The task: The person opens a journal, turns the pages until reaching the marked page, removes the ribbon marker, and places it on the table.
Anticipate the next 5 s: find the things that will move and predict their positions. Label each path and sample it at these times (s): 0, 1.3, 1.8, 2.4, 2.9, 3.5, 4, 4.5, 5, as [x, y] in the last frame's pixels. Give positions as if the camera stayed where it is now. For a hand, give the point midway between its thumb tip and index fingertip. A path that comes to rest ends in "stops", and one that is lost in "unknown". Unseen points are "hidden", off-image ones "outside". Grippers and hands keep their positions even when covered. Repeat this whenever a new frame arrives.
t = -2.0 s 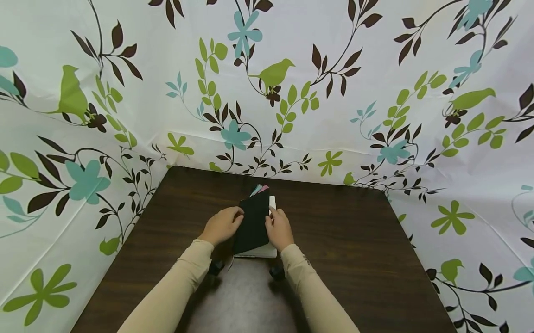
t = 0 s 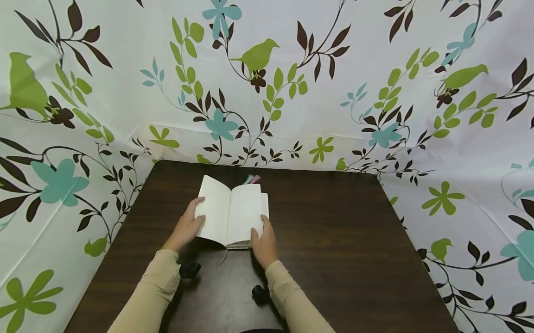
cream bookmark with light blue tassel: hidden [237, 216] [238, 212] [303, 203] [363, 216] stops
right hand: [253, 223] [241, 222] [237, 216] [308, 211] [374, 226] [334, 215] [258, 232] [256, 223] [220, 226]

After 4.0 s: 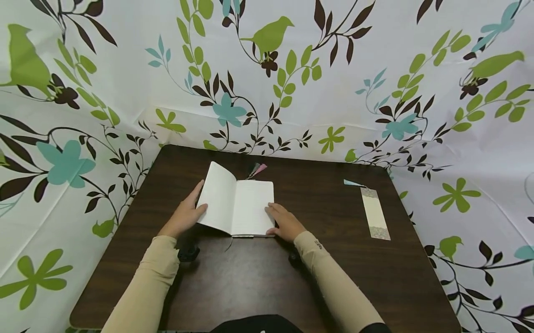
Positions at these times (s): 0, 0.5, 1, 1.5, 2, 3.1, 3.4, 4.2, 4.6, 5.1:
left hand: [199, 193] [202, 199] [203, 194] [200, 196] [199, 194] [197, 193] [199, 197] [203, 205] stops
right hand: [264, 222] [261, 213] [226, 215] [249, 216] [251, 208] [215, 208] [210, 217] [247, 211] [253, 211] [252, 210]

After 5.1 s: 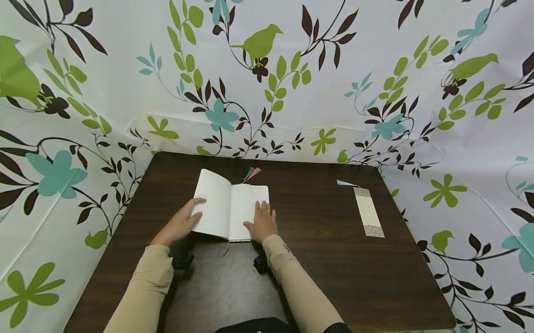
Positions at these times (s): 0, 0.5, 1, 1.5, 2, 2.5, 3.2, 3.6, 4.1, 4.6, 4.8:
right hand: [248, 214] [243, 203] [229, 206] [222, 212] [246, 214] [248, 216] [245, 214] [244, 209] [246, 201] [226, 212] [217, 219]

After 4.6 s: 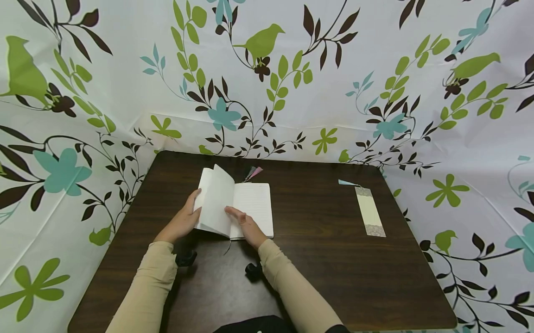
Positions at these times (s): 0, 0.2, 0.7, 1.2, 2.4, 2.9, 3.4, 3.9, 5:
right hand: [228, 210] [219, 217] [230, 218] [244, 218] [248, 216] [244, 212] [241, 200] [218, 216] [249, 214]

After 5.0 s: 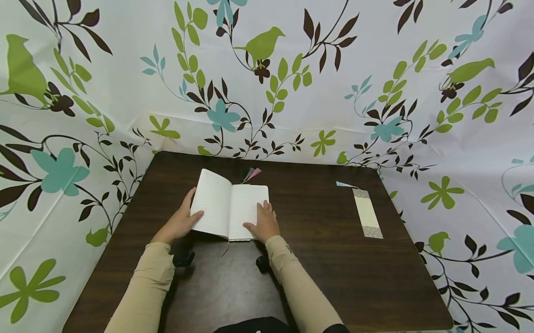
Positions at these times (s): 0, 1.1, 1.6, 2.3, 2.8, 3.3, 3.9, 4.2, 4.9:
right hand: [248, 215] [247, 209] [243, 200] [212, 226] [224, 222] [248, 214] [245, 211] [242, 204] [240, 201]

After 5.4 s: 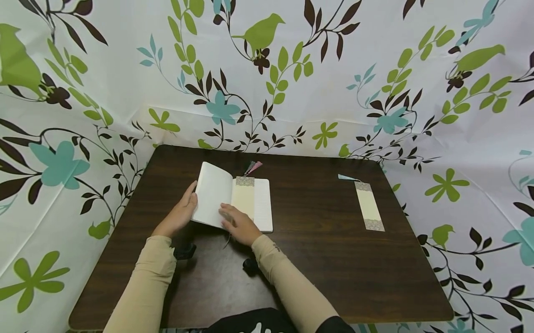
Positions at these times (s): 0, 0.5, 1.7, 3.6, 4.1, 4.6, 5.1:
cream bookmark with gray tassel: [243, 202] [242, 203] [240, 204] [341, 204] stops
right hand: [215, 217] [235, 205] [243, 200] [335, 198] [267, 211] [248, 212] [240, 203]

